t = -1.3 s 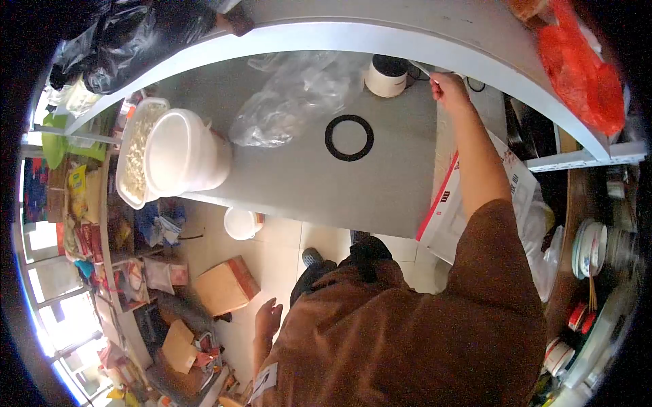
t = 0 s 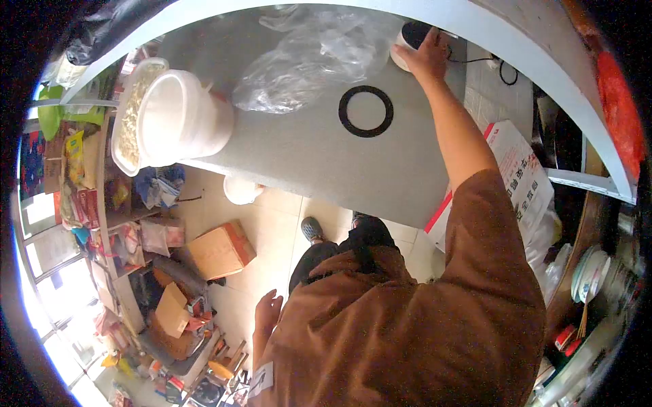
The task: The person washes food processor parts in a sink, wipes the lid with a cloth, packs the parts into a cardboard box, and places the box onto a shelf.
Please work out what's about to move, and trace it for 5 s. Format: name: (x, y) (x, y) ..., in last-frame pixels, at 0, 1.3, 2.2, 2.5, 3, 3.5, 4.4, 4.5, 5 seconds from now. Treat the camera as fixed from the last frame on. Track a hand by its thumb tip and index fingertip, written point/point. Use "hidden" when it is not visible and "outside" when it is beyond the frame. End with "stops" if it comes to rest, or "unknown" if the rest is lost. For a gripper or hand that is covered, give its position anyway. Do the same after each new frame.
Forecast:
white food processor base with black top: (411, 46) (467, 51) (469, 51) (469, 51) (469, 51) (469, 51) (469, 51) hidden hidden
clear plastic bag: (293, 73) (293, 73) (293, 73) (296, 71) (266, 194) (256, 241) (196, 286) (188, 294) (191, 341)
second clear plastic bag: (321, 22) (321, 22) (321, 22) (321, 22) (321, 22) (275, 53) (161, 313) (163, 332) hidden
left hand: (278, 298)/(274, 291) (282, 304)/(276, 297) (284, 298)/(280, 292) (280, 293)/(275, 286) (260, 238)/(251, 220) (250, 270)/(241, 259) (214, 320)/(207, 312) (209, 334)/(202, 327) (200, 372)/(183, 375)
right hand: (398, 45)/(436, 27) (464, 45)/(490, 38) (390, 102)/(394, 86) (357, 62)/(352, 53) (317, 101)/(312, 99) (309, 92)/(297, 85) (225, 314)/(191, 306) (215, 326)/(194, 321) (191, 355)/(191, 356)

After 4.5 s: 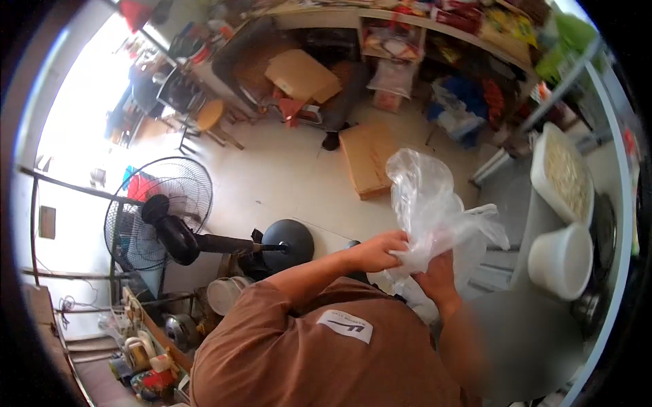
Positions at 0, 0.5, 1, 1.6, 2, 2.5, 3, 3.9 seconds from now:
clear plastic bag: (426, 203) (320, 145) (246, 100) (218, 93) (196, 114) (183, 110) (203, 87) hidden
gray office chair with woven cushion: (285, 79) (285, 79) (285, 79) (285, 79) (285, 79) (284, 73) (296, 73) (301, 76)
left hand: (398, 254)/(408, 243) (282, 166)/(270, 125) (228, 99)/(227, 92) (208, 82)/(197, 82) (187, 110)/(185, 110) (179, 111)/(177, 111) (196, 85)/(194, 82) (236, 73)/(234, 76)
right hand: (410, 265)/(421, 236) (307, 153)/(305, 150) (242, 77)/(230, 63) (204, 75)/(202, 77) (190, 76)/(192, 76) (211, 57)/(212, 56) (224, 55)/(225, 53) (226, 56)/(226, 54)

